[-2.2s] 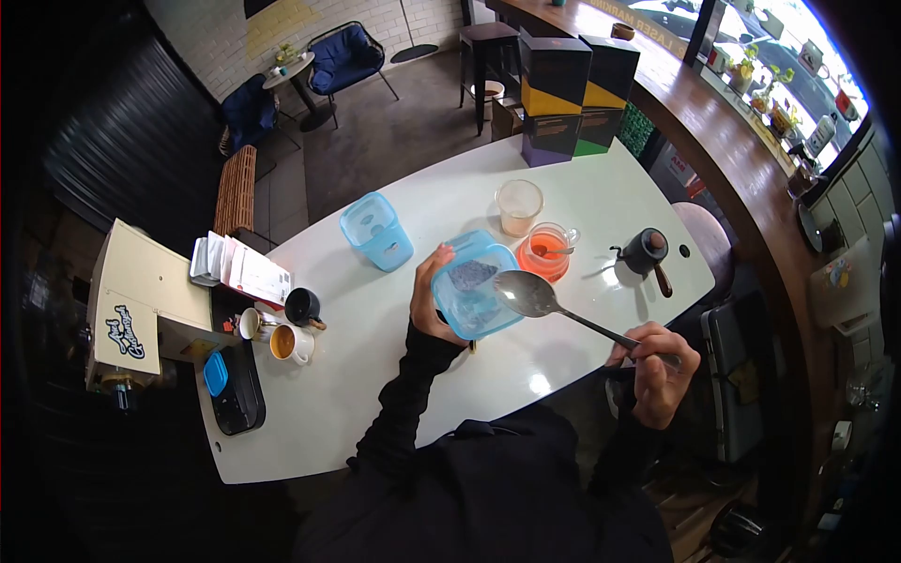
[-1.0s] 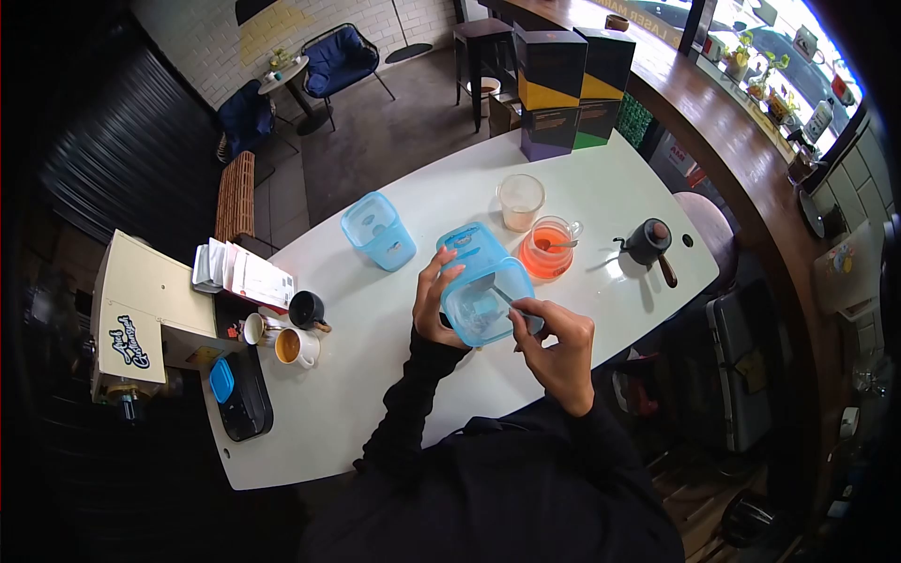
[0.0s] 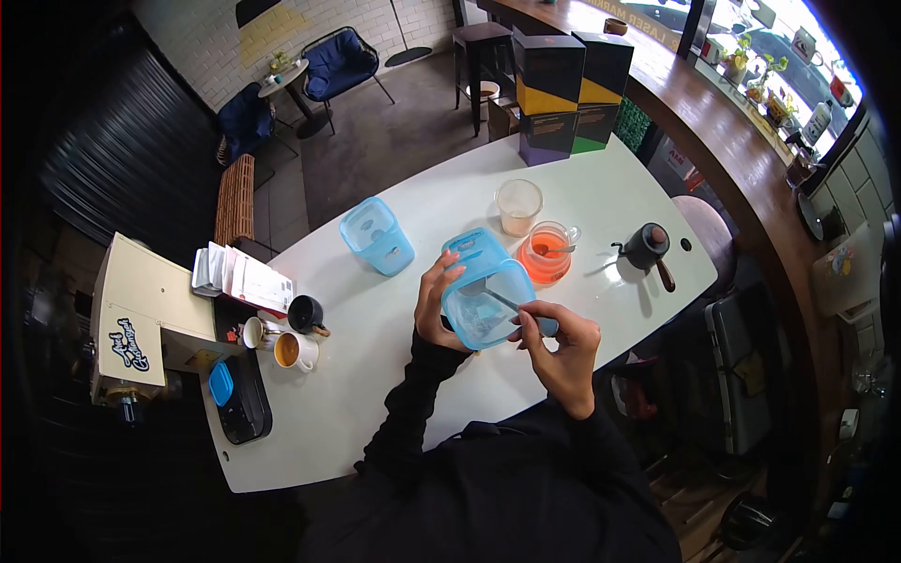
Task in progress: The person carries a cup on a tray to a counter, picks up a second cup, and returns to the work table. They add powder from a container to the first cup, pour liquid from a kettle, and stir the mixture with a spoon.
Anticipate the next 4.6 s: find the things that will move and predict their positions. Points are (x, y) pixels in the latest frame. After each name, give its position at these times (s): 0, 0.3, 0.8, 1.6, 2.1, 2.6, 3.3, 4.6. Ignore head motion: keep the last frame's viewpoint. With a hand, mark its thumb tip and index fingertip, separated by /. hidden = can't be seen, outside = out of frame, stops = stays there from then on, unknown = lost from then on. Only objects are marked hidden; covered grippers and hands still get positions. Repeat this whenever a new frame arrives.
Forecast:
translucent blue plastic container: (484, 293) (484, 292) (484, 292) hidden hidden (485, 290) (454, 249) (452, 239)
large metal spoon with gray handle: (510, 304) (512, 303) (512, 301) (513, 297) (514, 298) (519, 295) (565, 286) (600, 376)
cup with white interior and brown handle: hidden hidden hidden hidden hidden hidden (472, 317) (499, 326)
right hand: (522, 316)/(520, 307) (526, 312)/(525, 304) (528, 311)/(527, 302) (536, 305)/(533, 301) (540, 303)/(535, 298) (547, 302)/(542, 297) (632, 291)/(614, 292) (653, 405)/(641, 396)

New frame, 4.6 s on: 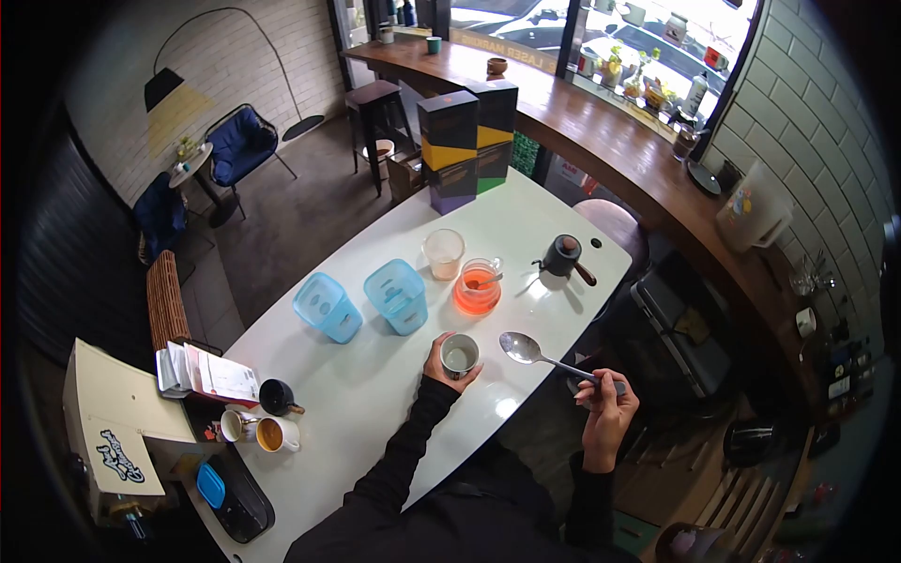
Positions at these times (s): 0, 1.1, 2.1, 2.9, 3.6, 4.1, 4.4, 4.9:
large metal spoon with gray handle: (558, 365) (551, 332) (525, 324) (541, 310) (536, 314) (534, 316) (534, 316) (522, 306)
cup with white interior and brown handle: (459, 356) (489, 346) (476, 337) (477, 348) (455, 349) (457, 350) (457, 350) (437, 356)
left hand: (480, 364)/(451, 331) (504, 355)/(480, 325) (495, 347)/(467, 318) (493, 356)/(468, 326) (473, 354)/(446, 327) unknown
right hand: (610, 370)/(597, 368) (601, 325)/(586, 325) (564, 324)/(555, 322) (591, 308)/(578, 309) (587, 312)/(574, 311) (585, 312)/(572, 312) (584, 312)/(571, 312) (574, 300)/(562, 301)

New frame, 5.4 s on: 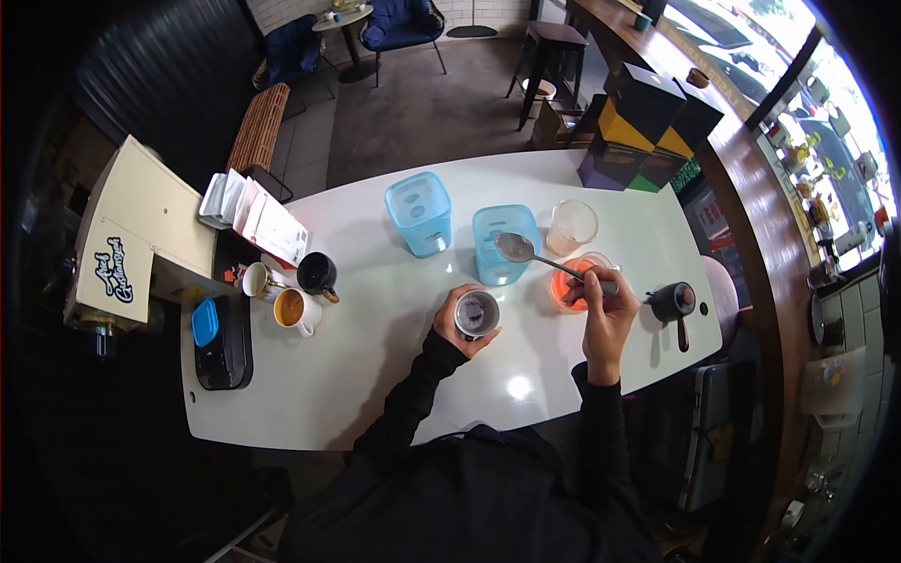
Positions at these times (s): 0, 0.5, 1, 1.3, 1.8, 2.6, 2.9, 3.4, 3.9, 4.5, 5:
large metal spoon with gray handle: (553, 265) (534, 286) (523, 276) (522, 281) (522, 282) (543, 268) (550, 267) (574, 302) (545, 322) (551, 312) (545, 251)
right hand: (592, 269)/(583, 268) (554, 283)/(551, 284) (534, 273)/(535, 271) (531, 276)/(533, 275) (534, 278)/(535, 277) (570, 272)/(565, 271) (588, 274)/(581, 271) (626, 313)/(617, 311) (580, 332)/(576, 328) (593, 326)/(588, 322) (580, 253)/(574, 254)

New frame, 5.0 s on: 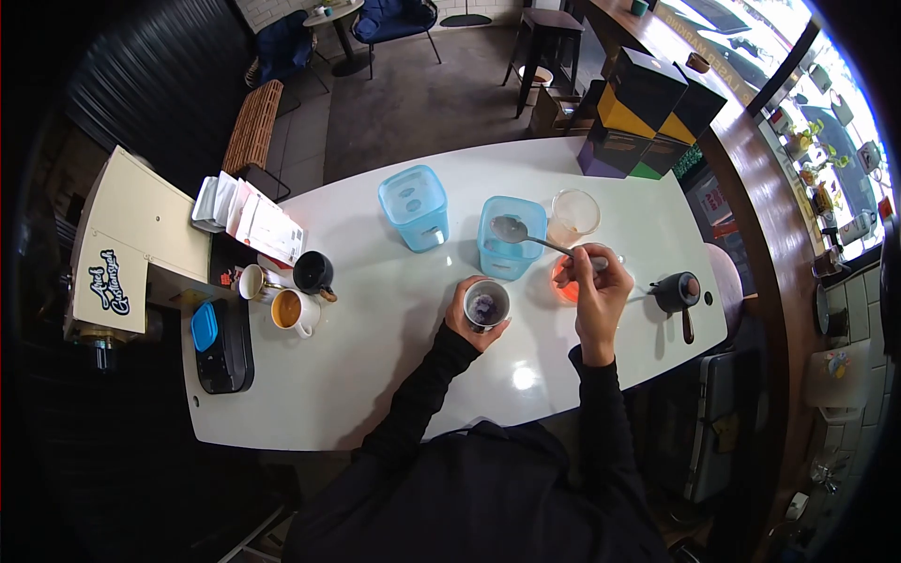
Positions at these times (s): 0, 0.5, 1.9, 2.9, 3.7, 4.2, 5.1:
cup with white interior and brown handle: (486, 305) (486, 305) (566, 349) stops
black gooseneck kettle: (677, 291) (677, 291) (671, 322) (647, 329) (660, 325) (654, 326) (661, 331)
left hand: (507, 316)/(483, 276) (507, 317)/(483, 276) (577, 366)/(579, 323) (585, 369)/(588, 323) (586, 369)/(589, 323) (587, 370)/(589, 322) (562, 371)/(587, 324)
right hand: (581, 247)/(576, 247) (572, 256)/(573, 235) (671, 350)/(695, 313) (657, 364)/(655, 324) (667, 359)/(664, 321) (663, 362)/(660, 323) (668, 367)/(668, 328)

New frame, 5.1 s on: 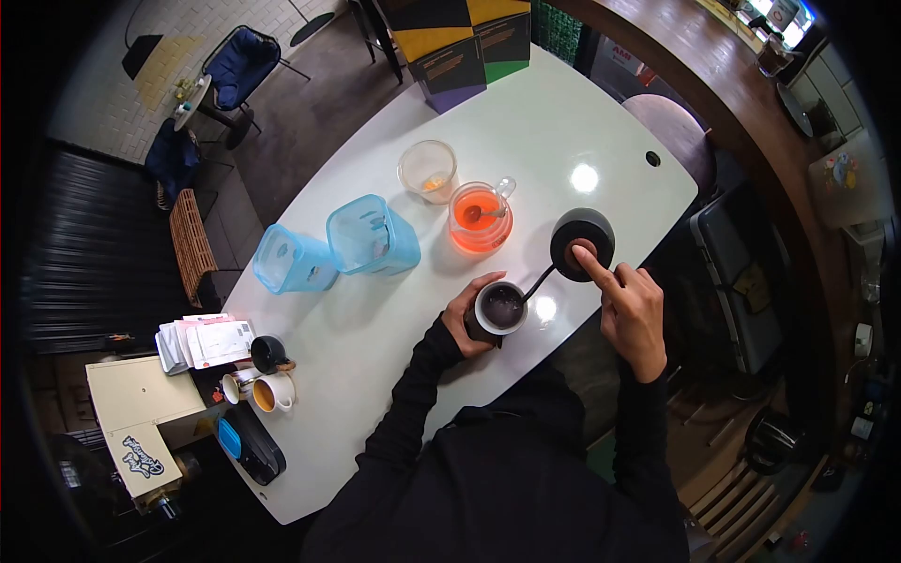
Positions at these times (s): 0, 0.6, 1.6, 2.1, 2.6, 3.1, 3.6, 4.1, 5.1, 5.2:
cup with white interior and brown handle: (498, 310) (498, 318) (473, 331) (471, 325) (467, 324) (465, 321) (465, 321) (465, 321) (459, 313) (460, 313)
black gooseneck kettle: (581, 245) (566, 265) (546, 282) (543, 290) (546, 291) (546, 289) (545, 288) (545, 288) (529, 283) (529, 283)
left hand: (500, 335)/(502, 273) (519, 323)/(502, 291) (495, 323)/(463, 295) (489, 320)/(455, 292) (485, 318)/(450, 293) (481, 314)/(448, 291) (481, 312)/(447, 291) (479, 311)/(447, 291) (493, 319)/(457, 285) (495, 322)/(457, 287)
right hand: (614, 282)/(578, 244) (603, 299)/(561, 264) (587, 312)/(543, 281) (584, 316)/(540, 287) (587, 318)/(543, 289) (587, 316)/(544, 287) (587, 315)/(543, 288) (589, 315)/(543, 286) (564, 307)/(541, 258) (566, 306)/(566, 242)

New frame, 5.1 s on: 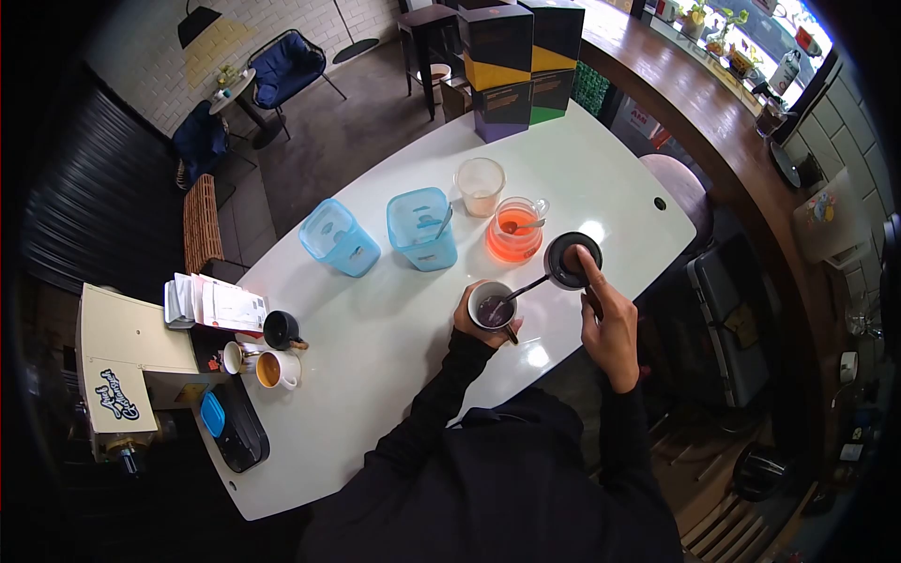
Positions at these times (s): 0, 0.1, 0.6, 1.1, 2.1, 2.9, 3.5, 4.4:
cup with white interior and brown handle: (491, 307) (492, 306) (469, 303) (463, 301) (466, 301) stops
black gooseneck kettle: (573, 262) (570, 266) (596, 268) (600, 246) stops
small metal spoon: (524, 225) (524, 225) (524, 225) (524, 225) (524, 224) (499, 273) (483, 294) (472, 293)
left hand: (521, 316)/(493, 281) (523, 318)/(493, 282) (497, 312)/(473, 279) (489, 308)/(467, 277) (492, 309)/(464, 275) (499, 309)/(468, 275) stops
right hand: (590, 299)/(582, 245) (591, 300)/(598, 239) (600, 292)/(624, 248) (604, 267)/(633, 230) (534, 221)/(533, 216) (531, 267)/(529, 256) (493, 299)/(488, 281) (484, 295)/(480, 287)

